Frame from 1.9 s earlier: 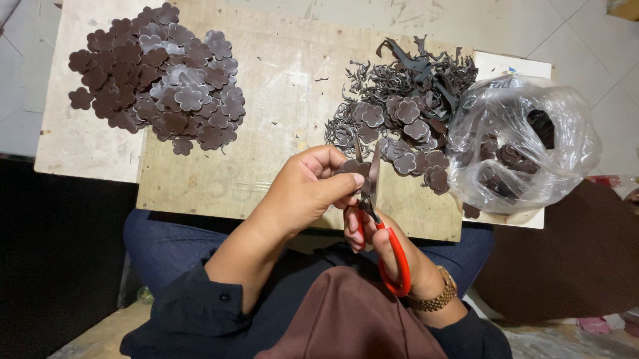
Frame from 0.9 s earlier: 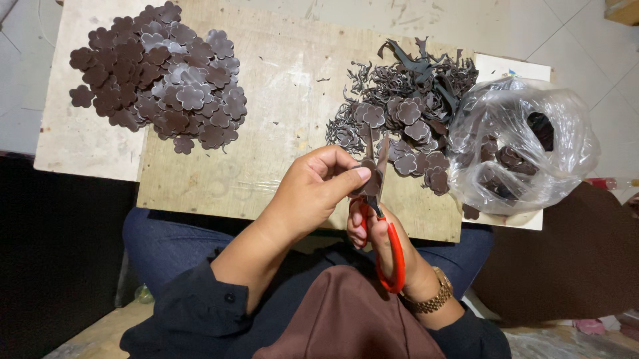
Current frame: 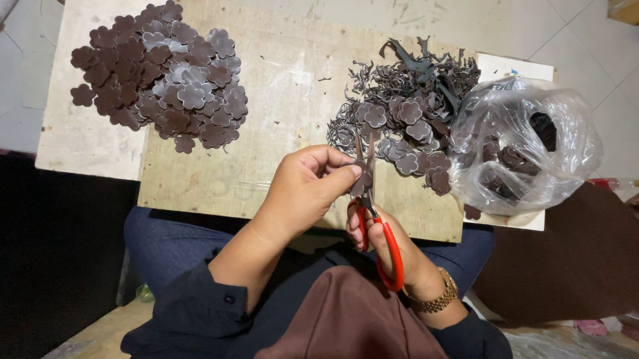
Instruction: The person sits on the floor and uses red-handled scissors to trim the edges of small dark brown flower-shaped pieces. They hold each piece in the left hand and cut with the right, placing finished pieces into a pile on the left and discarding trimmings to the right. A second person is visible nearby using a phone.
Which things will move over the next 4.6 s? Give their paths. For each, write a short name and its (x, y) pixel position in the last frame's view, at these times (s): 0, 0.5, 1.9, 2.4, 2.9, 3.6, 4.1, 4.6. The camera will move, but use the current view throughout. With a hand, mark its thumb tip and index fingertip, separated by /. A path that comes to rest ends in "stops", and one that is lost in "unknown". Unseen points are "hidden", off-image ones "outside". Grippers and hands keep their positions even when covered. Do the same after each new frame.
dark brown flower-shaped piece: (358, 179) (355, 178) (341, 171) (334, 166) (334, 164) (338, 156) (344, 163) (346, 165)
left hand: (354, 171)/(356, 172) (352, 170)/(353, 170) (347, 168)/(347, 168) (346, 165)/(342, 166) (346, 169)/(342, 165) (340, 163)/(339, 152) (342, 162)/(340, 162) (348, 170)/(345, 165)

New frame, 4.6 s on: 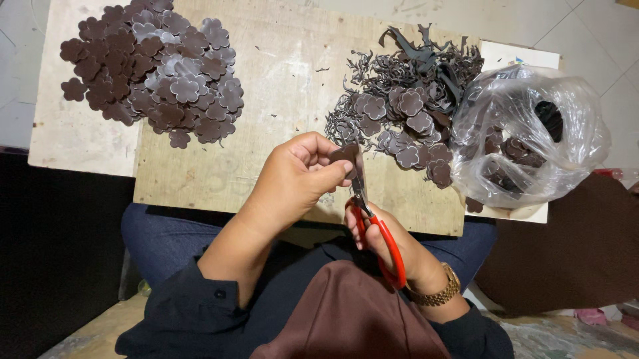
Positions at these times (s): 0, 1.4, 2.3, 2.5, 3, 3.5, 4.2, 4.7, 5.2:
red-handled scissors: (365, 209) (366, 208) (370, 204) (370, 203) (370, 204) (369, 202) (372, 204) (371, 204) (374, 199)
dark brown flower-shaped piece: (344, 160) (350, 166) (358, 174) (359, 173) (358, 173) (356, 171) (359, 171) (357, 171) (356, 166)
left hand: (346, 165)/(343, 159) (353, 169)/(348, 167) (362, 178)/(356, 182) (364, 176)/(358, 180) (363, 176)/(356, 180) (361, 172)/(359, 173) (354, 165)/(360, 170) (356, 166)/(359, 166) (354, 160)/(358, 159)
right hand: (376, 228)/(347, 224) (376, 231)/(346, 225) (375, 218)/(350, 220) (374, 217)/(351, 219) (373, 221)/(346, 220) (373, 212)/(352, 221) (385, 224)/(344, 219) (376, 218)/(346, 218) (375, 208)/(354, 215)

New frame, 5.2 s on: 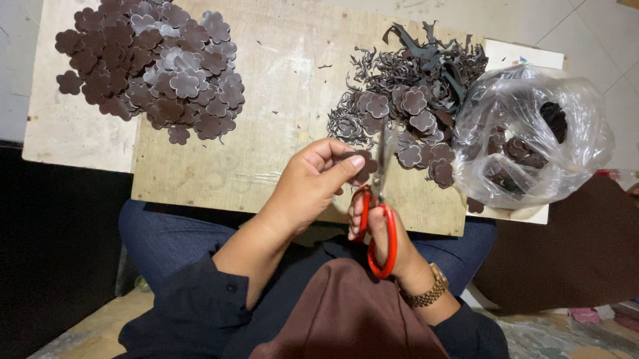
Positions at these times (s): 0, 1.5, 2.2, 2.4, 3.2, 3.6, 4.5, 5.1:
red-handled scissors: (376, 199) (374, 209) (372, 205) (371, 207) (369, 205) (368, 205) stops
dark brown flower-shaped piece: (359, 166) (360, 176) (365, 175) (360, 175) (358, 174) (349, 172) stops
left hand: (358, 160)/(361, 159) (357, 171)/(356, 164) (363, 169)/(358, 168) (358, 169)/(359, 164) (357, 164)/(358, 160) (353, 166)/(353, 159) stops
right hand: (377, 209)/(356, 214) (381, 233)/(349, 213) (378, 220)/(354, 222) (373, 222)/(350, 220) (372, 218)/(354, 225) (373, 223)/(350, 220) (372, 231)/(343, 220) (365, 222)/(345, 227)

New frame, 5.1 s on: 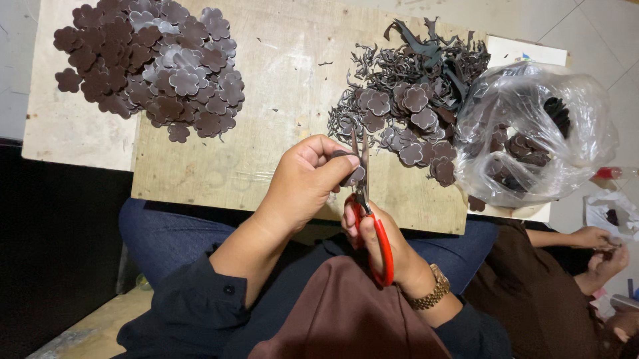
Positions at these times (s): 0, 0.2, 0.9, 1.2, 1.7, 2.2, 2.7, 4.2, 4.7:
red-handled scissors: (364, 205) (365, 205) (365, 206) (367, 202) (370, 205) (379, 212) (379, 212) (378, 219) (380, 219)
dark brown flower-shaped piece: (347, 169) (348, 168) (347, 169) (347, 167) (347, 158) (360, 162) (358, 163) (356, 170) (358, 169)
left hand: (352, 160)/(350, 159) (352, 159)/(350, 159) (351, 161)/(350, 160) (349, 159)/(350, 155) (349, 161)/(352, 150) (361, 167)/(355, 146) (362, 169)/(352, 146) (358, 178)/(344, 148) (356, 174)/(347, 158)
right hand: (367, 220)/(346, 225) (364, 220)/(352, 229) (369, 225)/(352, 228) (367, 214)/(354, 225) (375, 224)/(348, 217) (388, 240)/(355, 224) (390, 230)/(362, 232) (392, 245)/(365, 237) (392, 241)/(367, 236)

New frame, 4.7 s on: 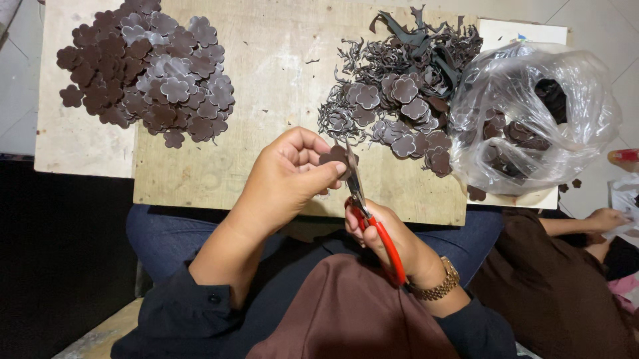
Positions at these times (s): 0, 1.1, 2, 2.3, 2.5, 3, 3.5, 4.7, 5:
red-handled scissors: (363, 211) (360, 208) (357, 205) (358, 205) (357, 205) stops
dark brown flower-shaped piece: (338, 163) (342, 175) (335, 172) (333, 170) (331, 169) (327, 167) (318, 161) stops
left hand: (336, 167)/(327, 153) (346, 176)/(341, 175) (336, 164)/(340, 166) (333, 163)/(336, 165) (333, 162)/(334, 162) (332, 163)/(334, 164) (327, 158)/(326, 155) (330, 165)/(327, 163) (330, 164)/(326, 163)
right hand: (372, 232)/(355, 230) (368, 228)/(335, 222) (359, 220)/(349, 227) stops

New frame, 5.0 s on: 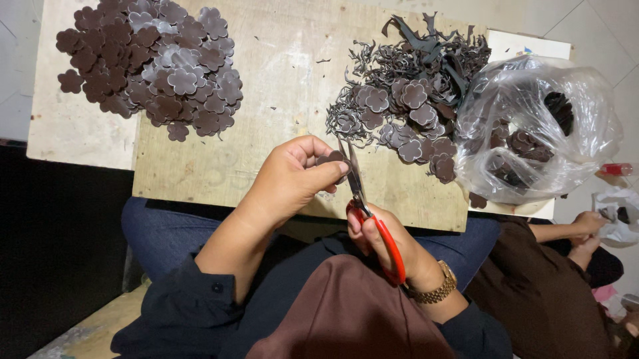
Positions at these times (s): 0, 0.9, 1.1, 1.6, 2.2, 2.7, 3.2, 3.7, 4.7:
dark brown flower-shaped piece: (332, 166) (339, 165) (340, 165) (341, 164) (343, 161) (348, 158) (351, 158) (337, 155) (319, 146)
left hand: (343, 166)/(338, 164) (345, 169)/(344, 174) (345, 168)/(347, 172) (344, 168)/(348, 168) (349, 166)/(349, 171) (353, 164)/(351, 168) (356, 164)/(356, 169) (339, 163)/(343, 162) (320, 155)/(321, 151)
right hand: (368, 221)/(355, 232) (370, 222)/(355, 231) (372, 220)/(356, 231) (370, 220)/(357, 233) (377, 226)/(357, 230) (380, 226)/(363, 231) (384, 226)/(361, 231) (357, 226)/(355, 228) (355, 222)/(350, 219)

